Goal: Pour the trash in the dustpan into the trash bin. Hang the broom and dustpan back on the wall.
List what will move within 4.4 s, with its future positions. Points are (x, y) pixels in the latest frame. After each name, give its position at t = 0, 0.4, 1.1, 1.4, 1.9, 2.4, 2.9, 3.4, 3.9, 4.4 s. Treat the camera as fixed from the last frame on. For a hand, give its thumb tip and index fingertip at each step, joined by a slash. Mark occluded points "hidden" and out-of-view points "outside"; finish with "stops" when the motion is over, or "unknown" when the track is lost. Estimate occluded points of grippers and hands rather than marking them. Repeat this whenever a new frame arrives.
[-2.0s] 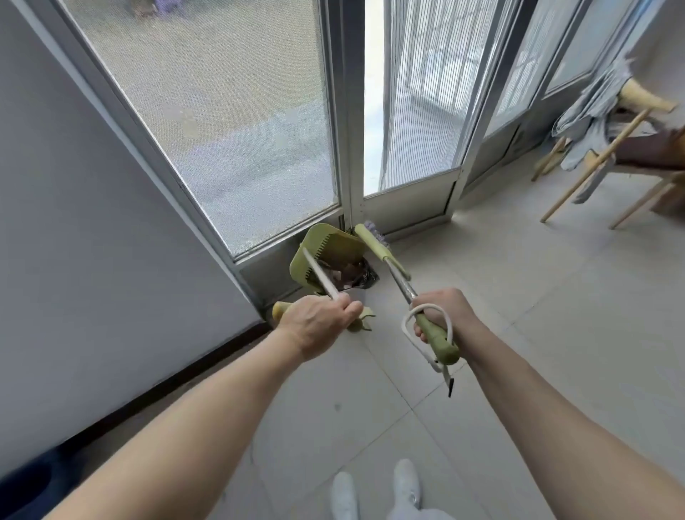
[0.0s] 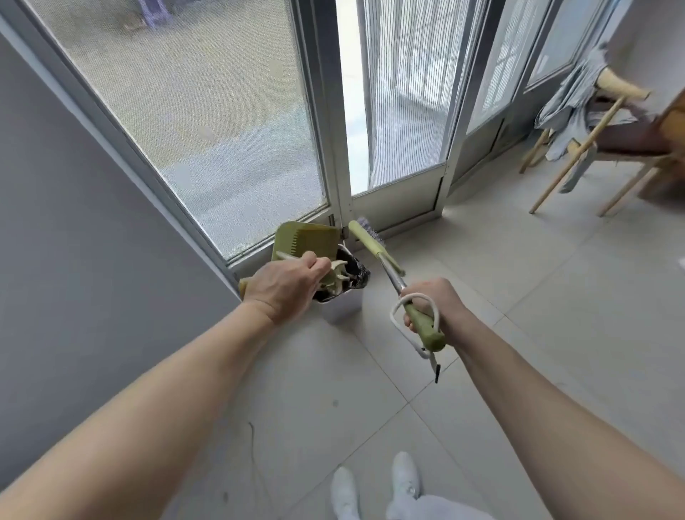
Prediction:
green long-handled dustpan: (306, 247) (296, 240) (294, 247) (307, 249) (288, 260) (338, 300) (401, 360) (473, 381) (606, 386) outside
green broom with white loop: (392, 273) (388, 273) (389, 269) (393, 274) (379, 257) (386, 267) (457, 319) (553, 346) outside outside
left hand: (311, 279)/(311, 270) (310, 278)/(306, 270) (321, 281)/(321, 275) (324, 272)/(321, 263) (281, 218)/(266, 216) (350, 240)/(344, 238) (450, 297)/(447, 288) (529, 309)/(528, 303) outside outside
right hand: (406, 303)/(403, 305) (401, 304)/(401, 306) (400, 299)/(399, 304) (404, 303)/(404, 305) (391, 278)/(384, 270) (415, 230)/(406, 232) (493, 241)/(472, 284) (608, 263)/(585, 296) outside outside

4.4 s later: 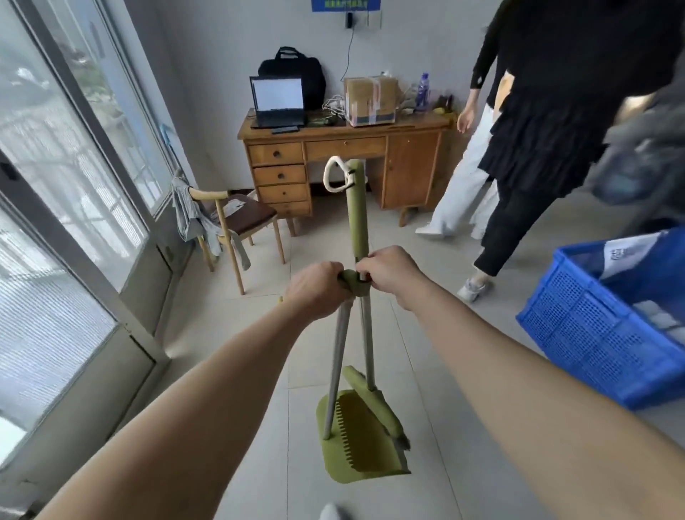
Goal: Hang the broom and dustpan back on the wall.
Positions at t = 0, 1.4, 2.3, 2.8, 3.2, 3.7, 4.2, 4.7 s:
green long-handled dustpan: (345, 413) (443, 217) (478, 148) (510, 122) (521, 111) (541, 104) (563, 90) (568, 78)
green broom with white loop: (366, 322) (472, 167) (504, 120) (529, 100) (540, 94) (562, 84) (580, 72) (583, 62)
left hand: (351, 290)/(341, 288) (472, 147)/(462, 146) (507, 103)/(498, 103) (532, 87)/(525, 84) (543, 80)/(536, 77) (563, 75)/(557, 75) (581, 62)/(573, 64) (584, 54)/(578, 54)
right hand: (361, 272)/(360, 278) (477, 120)/(477, 131) (512, 86)/(511, 96) (535, 72)/(535, 82) (546, 68)/(546, 76) (569, 63)/(567, 70) (585, 51)/(583, 58) (588, 42)/(586, 49)

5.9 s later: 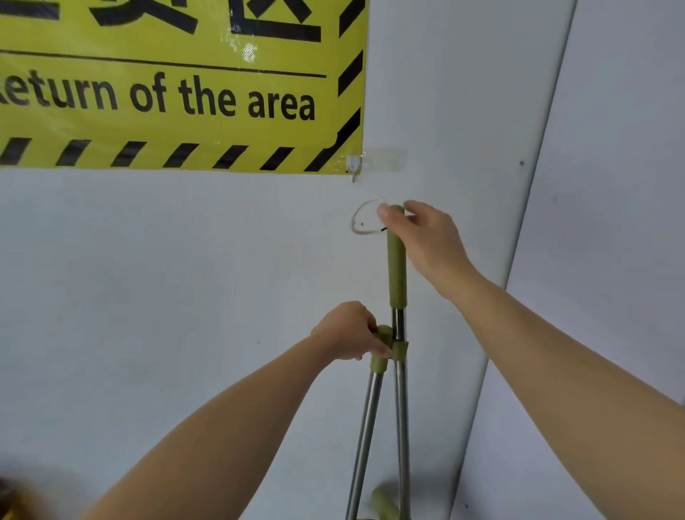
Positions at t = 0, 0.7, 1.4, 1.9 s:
green long-handled dustpan: (364, 440) (362, 381) (350, 377) (346, 436)
green broom with white loop: (400, 375) (387, 332) (371, 331) (370, 374)
left hand: (390, 354)/(373, 348) (375, 329)/(362, 325) (358, 328)/(347, 325) (355, 351)/(340, 350)
right hand: (378, 205)/(387, 217) (368, 169)/(368, 158) (359, 179)/(352, 176) (367, 219)/(357, 218)

